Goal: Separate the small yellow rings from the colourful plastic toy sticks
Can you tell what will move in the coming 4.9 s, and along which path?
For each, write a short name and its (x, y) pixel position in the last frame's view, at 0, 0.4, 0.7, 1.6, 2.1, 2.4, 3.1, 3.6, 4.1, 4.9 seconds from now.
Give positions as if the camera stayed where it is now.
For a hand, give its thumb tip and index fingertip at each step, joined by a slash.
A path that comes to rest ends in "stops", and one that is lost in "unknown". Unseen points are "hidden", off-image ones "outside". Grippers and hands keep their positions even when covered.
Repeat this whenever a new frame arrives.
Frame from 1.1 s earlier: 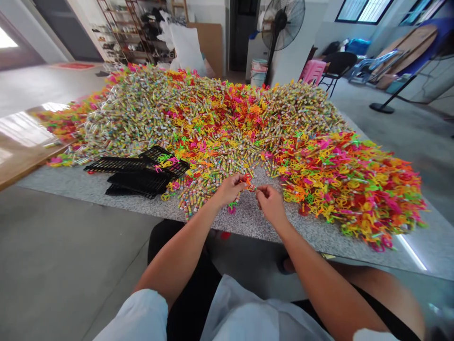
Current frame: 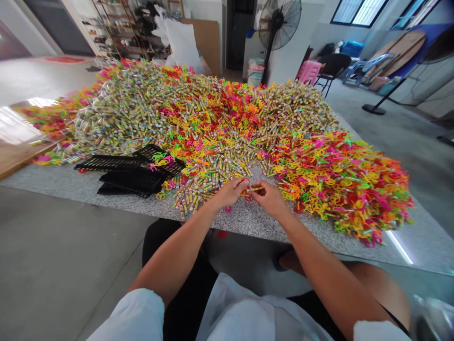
orange plastic topper with rings: (247, 192) (248, 194) (280, 156) hidden hidden hidden hidden hidden hidden hidden
patterned toy stick: hidden hidden hidden (238, 188) (246, 185) (254, 183) stops
orange plastic topper with rings: hidden hidden hidden (202, 153) (223, 169) (240, 175) (239, 181) (241, 181) (242, 182) (247, 178)
left hand: (249, 182)/(247, 191) (253, 184)/(250, 193) (223, 170)/(223, 166) (200, 160)/(203, 154) (223, 166)/(221, 166) (239, 177)/(238, 172) (241, 180)/(234, 165) (242, 185)/(238, 167) (244, 182)/(238, 169) (246, 180)/(249, 187)
right hand: (250, 192)/(252, 188) (251, 194)/(252, 191) (288, 159)/(286, 161) (243, 193)/(243, 192) (251, 187)/(250, 186) (259, 186)/(258, 186) (256, 188)/(254, 186) (255, 192)/(249, 186) (254, 188)/(250, 186) (256, 184)/(252, 180)

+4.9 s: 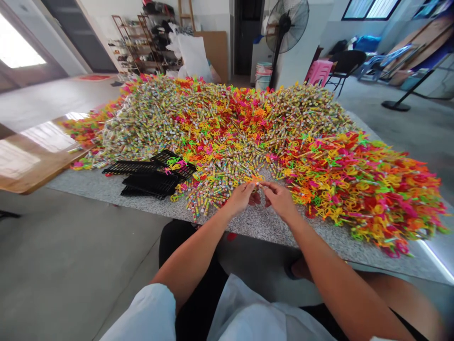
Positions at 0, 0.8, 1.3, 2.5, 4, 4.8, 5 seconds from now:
left hand: (255, 182)/(259, 190) (214, 175)/(214, 174) (213, 167)/(211, 164) (226, 162)/(229, 158) (260, 180)/(259, 183) (263, 183)/(261, 188) (264, 184)/(263, 188)
right hand: (266, 187)/(261, 183) (256, 187)/(255, 184) (257, 190)/(257, 187) (268, 202)/(269, 199) (277, 188)/(277, 188) (268, 192)/(268, 190) (268, 193)/(268, 192)

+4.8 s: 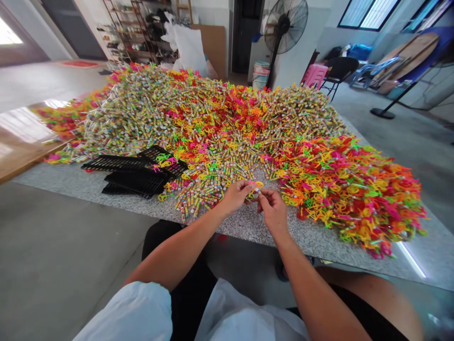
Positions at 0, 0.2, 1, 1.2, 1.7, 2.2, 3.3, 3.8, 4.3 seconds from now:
patterned toy stick: hidden hidden hidden hidden hidden hidden (254, 175) (260, 186) (264, 188)
green plastic topper with rings: hidden hidden hidden hidden hidden hidden (233, 167) (250, 184) (254, 184)
left hand: (255, 185)/(254, 189) (257, 186)/(255, 190) (257, 186)/(258, 192) (258, 187)/(257, 193) (258, 188)/(258, 195) (262, 190)/(262, 197) (234, 171)/(231, 167) (249, 188)/(249, 185) (252, 184)/(250, 188)
right hand: (261, 194)/(261, 192) (261, 195)/(261, 193) (266, 192)/(263, 188) (266, 193)/(263, 189) (266, 196)/(263, 192) (266, 200)/(263, 196) (253, 176)/(254, 175) (258, 187)/(258, 186) (262, 191)/(260, 186)

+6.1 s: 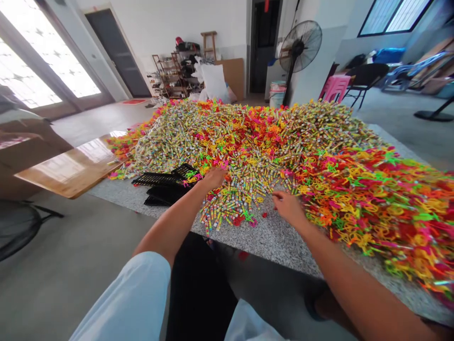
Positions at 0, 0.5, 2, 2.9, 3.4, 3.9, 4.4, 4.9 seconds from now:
patterned toy stick: hidden hidden (285, 203) (279, 205) (281, 206) (281, 208) (285, 214) (286, 215)
orange plastic topper with rings: hidden hidden (279, 205) (272, 199) (275, 200) (275, 202) (273, 212) (276, 215)
left hand: (224, 178)/(228, 173) (222, 172)/(223, 171) (278, 208)/(279, 207) (272, 197)/(270, 203) (273, 198)/(271, 204) (274, 201)/(269, 206) (277, 200)/(276, 206) (282, 204)/(282, 211)
right hand: (274, 196)/(271, 194) (261, 193)/(263, 195) (279, 198)/(280, 202) (283, 207)/(281, 206) (284, 209)/(282, 205) (288, 206)/(284, 204) (281, 213)/(280, 211) (282, 216)/(283, 213)

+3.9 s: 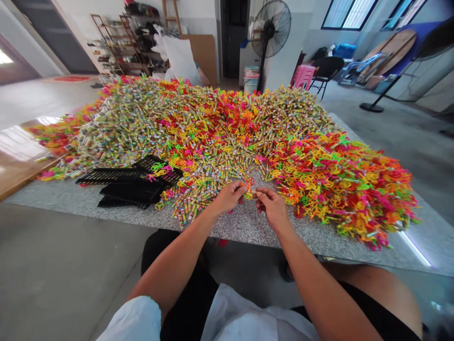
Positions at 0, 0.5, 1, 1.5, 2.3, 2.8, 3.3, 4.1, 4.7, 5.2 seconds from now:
orange plastic topper with rings: (248, 189) (247, 199) (250, 201) hidden hidden hidden hidden hidden hidden hidden
patterned toy stick: hidden hidden hidden hidden hidden (257, 173) (259, 188) (256, 192) stops
pink plastic topper with rings: hidden hidden hidden hidden hidden (227, 168) (247, 186) (251, 186) stops
left hand: (248, 188)/(244, 194) (249, 187)/(250, 193) (255, 190)/(255, 197) (201, 165)/(202, 168) (193, 161)/(189, 161) (234, 172)/(234, 175) (243, 190)/(246, 181) (250, 190)/(252, 184) (250, 189)/(249, 181) (249, 186)/(250, 184)
right hand: (260, 192)/(257, 190) (254, 199)/(253, 197) (256, 202)/(256, 199) (295, 153)/(291, 156) (235, 180)/(236, 178) (253, 176)/(252, 178) (259, 188)/(259, 186) (259, 193)/(258, 192) (257, 196)/(257, 192) (256, 194)/(254, 188)

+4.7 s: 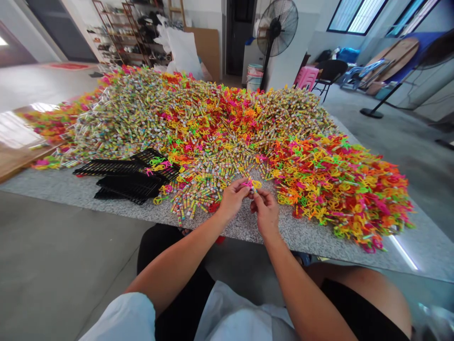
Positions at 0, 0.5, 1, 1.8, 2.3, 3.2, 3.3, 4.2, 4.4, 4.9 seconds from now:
patterned toy stick: hidden hidden hidden (247, 175) (243, 184) (253, 183) (251, 183) (248, 185) (248, 188) hidden
pink plastic topper with rings: hidden hidden hidden hidden (190, 144) (244, 179) (245, 180) (243, 183) (244, 184) hidden
left hand: (250, 187)/(249, 179) (250, 184)/(250, 182) (251, 186)/(252, 196) (200, 149)/(198, 146) (192, 140)/(193, 141) (244, 179)/(245, 182) (244, 180)/(245, 183) (243, 182)/(243, 186) (245, 184)/(244, 186) (201, 152)/(202, 149)
right hand: (257, 194)/(257, 191) (256, 192)/(254, 187) (253, 194)/(250, 189) (246, 178)/(247, 173) (248, 186)/(249, 185) (253, 184)/(255, 183) (253, 184)/(255, 183) (249, 189)/(247, 187) (248, 191)/(246, 189) (282, 155)/(281, 152)

